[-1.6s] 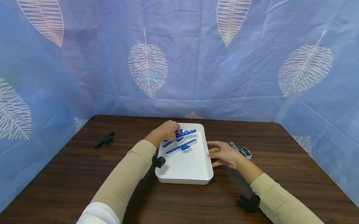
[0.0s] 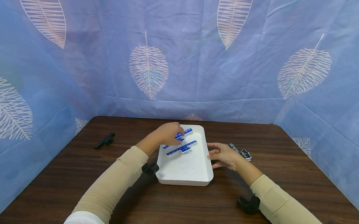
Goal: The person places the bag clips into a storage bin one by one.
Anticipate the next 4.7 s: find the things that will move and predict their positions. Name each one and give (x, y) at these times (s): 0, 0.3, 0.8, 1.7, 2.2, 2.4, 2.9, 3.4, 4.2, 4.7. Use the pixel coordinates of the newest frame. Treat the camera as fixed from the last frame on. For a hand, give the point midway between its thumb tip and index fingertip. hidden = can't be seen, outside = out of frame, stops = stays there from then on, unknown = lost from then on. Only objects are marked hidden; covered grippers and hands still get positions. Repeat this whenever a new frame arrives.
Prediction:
left hand: (187, 140) (186, 140) (180, 140) (163, 139) (151, 138) (146, 138) (133, 136) (122, 133) (117, 137) (116, 139)

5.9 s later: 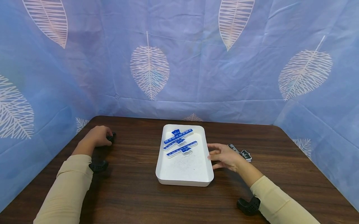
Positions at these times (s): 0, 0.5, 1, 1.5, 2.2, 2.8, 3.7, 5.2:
plain black bag clip: (109, 138) (110, 137) (112, 136) (116, 135) (123, 134) (132, 133) (150, 137) (176, 139)
left hand: (115, 140) (116, 139) (118, 139) (122, 138) (130, 137) (138, 136) (157, 140) (182, 143)

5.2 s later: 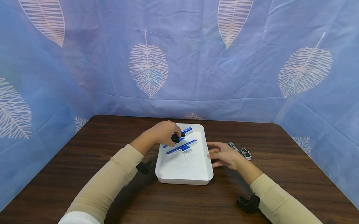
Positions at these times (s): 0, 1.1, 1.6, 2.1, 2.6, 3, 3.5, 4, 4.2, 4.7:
plain black bag clip: (176, 138) (185, 138) (190, 138) stops
left hand: (181, 142) (191, 141) (196, 140) (199, 141) (200, 141) (199, 142) (194, 143) (185, 143) (180, 143) (170, 144)

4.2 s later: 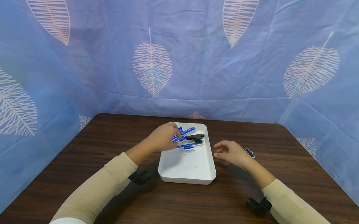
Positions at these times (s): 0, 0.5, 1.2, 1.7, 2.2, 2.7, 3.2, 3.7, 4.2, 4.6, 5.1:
black piano-pattern bag clip: (248, 154) (248, 154) (248, 154) (248, 154) (244, 158) (244, 158) (243, 158) (238, 157) (233, 164) (234, 164) (235, 162)
left hand: (183, 142) (173, 143) (163, 144) (164, 149) (166, 147) (167, 148) stops
right hand: (218, 152) (224, 152) (234, 154) (240, 154) (245, 153) (244, 153) (243, 155) (239, 151) (231, 159) (232, 161) (234, 159)

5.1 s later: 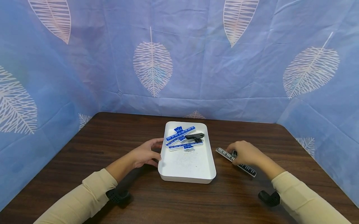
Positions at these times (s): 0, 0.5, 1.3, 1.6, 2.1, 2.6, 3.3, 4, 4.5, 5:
black piano-pattern bag clip: (236, 161) (236, 155) (229, 143) (224, 141) (213, 137) (200, 140) (191, 151) (189, 160) (188, 163) (188, 163)
right hand: (233, 158) (233, 152) (226, 141) (221, 139) (209, 135) (198, 139) (191, 151) (191, 161) (192, 159) unknown

